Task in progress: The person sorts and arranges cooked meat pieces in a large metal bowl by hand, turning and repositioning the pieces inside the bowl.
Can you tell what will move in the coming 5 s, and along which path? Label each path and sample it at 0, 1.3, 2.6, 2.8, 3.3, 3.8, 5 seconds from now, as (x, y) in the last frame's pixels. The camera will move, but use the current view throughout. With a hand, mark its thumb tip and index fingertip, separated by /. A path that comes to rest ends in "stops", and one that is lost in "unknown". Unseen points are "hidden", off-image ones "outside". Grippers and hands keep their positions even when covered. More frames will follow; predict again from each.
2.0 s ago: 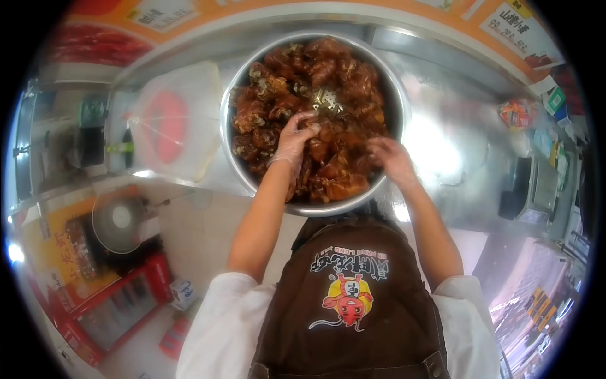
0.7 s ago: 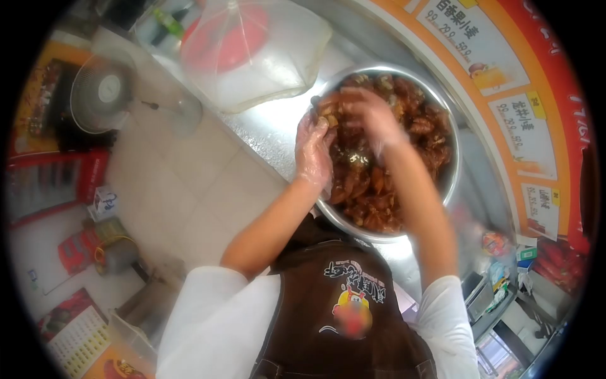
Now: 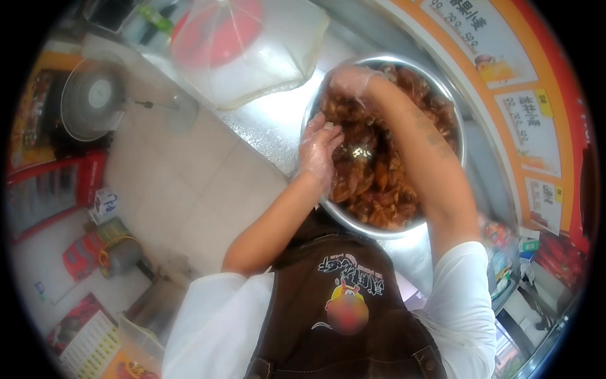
pointed braised meat piece: hidden hidden hidden hidden (399, 157) (439, 156) (456, 142)
left hand: (330, 127)/(321, 117) (395, 170)/(391, 159) (397, 147)/(383, 146) (397, 145)/(381, 144) (398, 137)/(382, 141) (397, 141)/(381, 139) (388, 153)/(379, 143)
right hand: (339, 92)/(335, 91) (416, 183)/(417, 173) (393, 159)/(396, 156) (391, 156)/(394, 151) (398, 171)/(403, 148) (433, 163)/(438, 150) (469, 152)/(471, 151)

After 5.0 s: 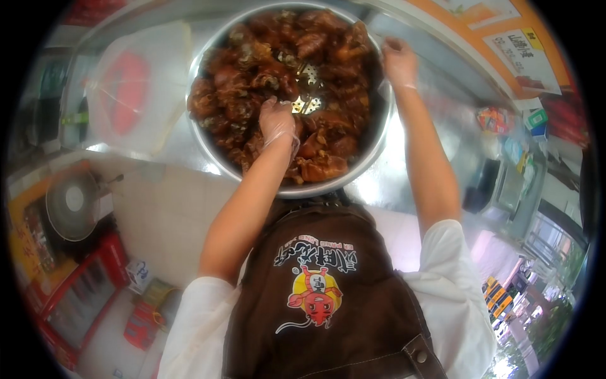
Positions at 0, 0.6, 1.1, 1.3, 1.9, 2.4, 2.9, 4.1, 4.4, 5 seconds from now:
browned braised meat chunk: hidden hidden hidden hidden hidden hidden (334, 105) (351, 100) (350, 103) (344, 103)
left hand: (287, 103)/(277, 99) (330, 98)/(321, 91) (322, 96)/(315, 96) (316, 95)/(319, 99) (318, 98)/(319, 100) (321, 99)/(318, 102) (319, 95)/(314, 90) (346, 86)/(333, 89) (344, 83)/(335, 88) (324, 81)/(337, 82)
right hand: (381, 44)/(387, 42) (356, 105)/(364, 93) (348, 104)/(357, 91) (341, 103)/(352, 88) (342, 103)/(354, 90) (342, 103)/(353, 92) (344, 109)/(347, 95) (352, 85)/(355, 93) (357, 84)/(353, 92) (373, 93)/(362, 91)

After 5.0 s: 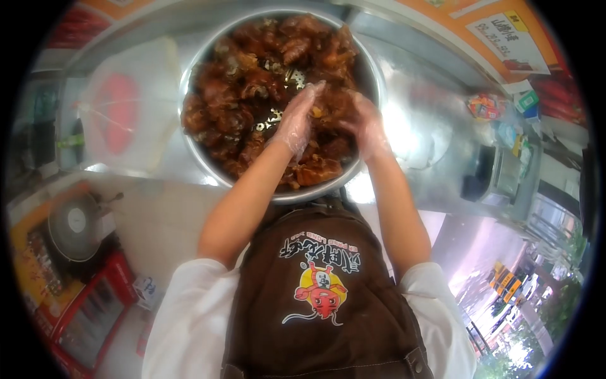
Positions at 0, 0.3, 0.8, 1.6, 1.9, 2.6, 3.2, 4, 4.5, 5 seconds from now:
browned braised meat chunk: (331, 106) (323, 110) (312, 110) (289, 110) (226, 71) (216, 72) (221, 68) stops
left hand: (310, 87)/(323, 86) (283, 88)/(311, 87) (282, 97)/(306, 101) (275, 122)/(265, 108) (213, 92)/(209, 76) (177, 81)/(182, 78) (230, 116)/(233, 106) (265, 125)/(269, 116) (271, 129)/(273, 122) (296, 126)/(298, 119)
right hand: (359, 94)/(349, 92) (349, 103)/(343, 94) (332, 107)/(321, 102) (289, 104)/(283, 93) (200, 76)/(216, 59) (213, 56)/(213, 56) (345, 87)/(342, 80) (328, 113)/(323, 95) (302, 111)/(300, 101) (349, 103)/(347, 96)

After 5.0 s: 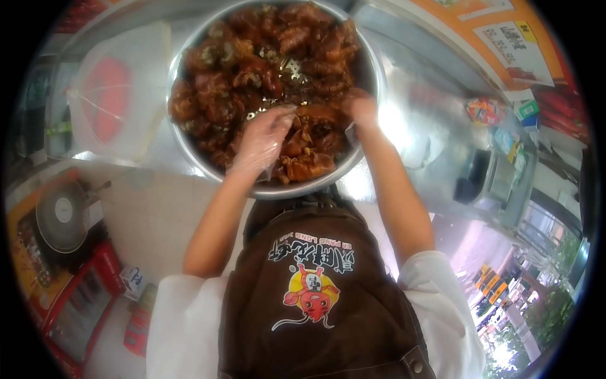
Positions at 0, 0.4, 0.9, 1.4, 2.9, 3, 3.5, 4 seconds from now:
left hand: (289, 118)/(292, 111) (305, 107)/(309, 95) (320, 96)/(316, 82) (301, 87)/(296, 82) (298, 97)/(308, 93) (297, 96)/(310, 91) (276, 127)/(287, 118) (249, 133)/(256, 124)
right hand: (346, 97)/(344, 89) (344, 76)/(342, 73) (348, 74)/(345, 76) (348, 71)/(347, 74) (349, 84)/(347, 84) (349, 86)/(347, 84) (341, 84)/(338, 81) (337, 76)/(335, 74)

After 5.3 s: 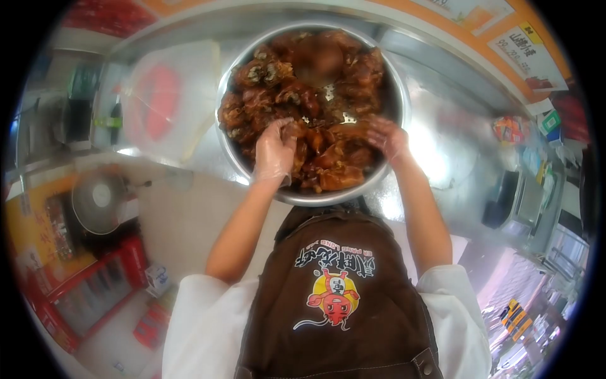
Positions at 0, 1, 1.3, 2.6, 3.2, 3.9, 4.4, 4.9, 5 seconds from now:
golden skin-on meat piece: (294, 144) (281, 150) (282, 165) (282, 169) (281, 169) (320, 165) (327, 157) (322, 164) (322, 164)
left hand: (292, 136)/(289, 123) (270, 144)/(262, 125) (271, 168)/(264, 149) (265, 175)/(259, 155) (262, 176)/(256, 158) (312, 171)/(321, 153) (320, 178)/(330, 161) (260, 159)/(262, 147) (258, 159)/(258, 147)
right hand: (379, 125)/(375, 118) (330, 114)/(331, 98) (324, 115)/(325, 94) (308, 127)/(323, 105) (319, 123)/(325, 106) (341, 115)/(331, 100) (357, 119)/(355, 102) (358, 121)/(357, 111) (356, 119)/(357, 110)

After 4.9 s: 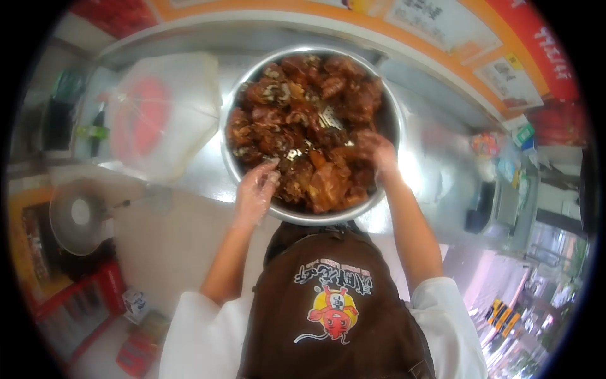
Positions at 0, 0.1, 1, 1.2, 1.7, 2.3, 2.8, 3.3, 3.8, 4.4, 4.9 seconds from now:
golden skin-on meat piece: (329, 185) (329, 185) (329, 185) (329, 185) (329, 185) (329, 185) (333, 176) (338, 181) (339, 169) (316, 77) (303, 64)
left hand: (274, 179)/(275, 166) (272, 179)/(272, 166) (235, 164)/(238, 156) (240, 162)/(243, 154) (252, 173)/(253, 166) (312, 181)/(309, 166) (329, 185)/(327, 162) (335, 182)/(336, 162) (333, 163)/(332, 156) (314, 87)/(308, 80) (308, 124)/(304, 118)
right hand: (364, 144)/(362, 135) (363, 142)/(361, 134) (358, 140)/(356, 131) (345, 134)/(344, 126) (331, 136)/(336, 132) (351, 139)/(349, 130) (337, 179)/(345, 169) (347, 182)/(346, 163) (354, 155)/(349, 153) (323, 59)/(321, 54) (306, 49)/(301, 42)

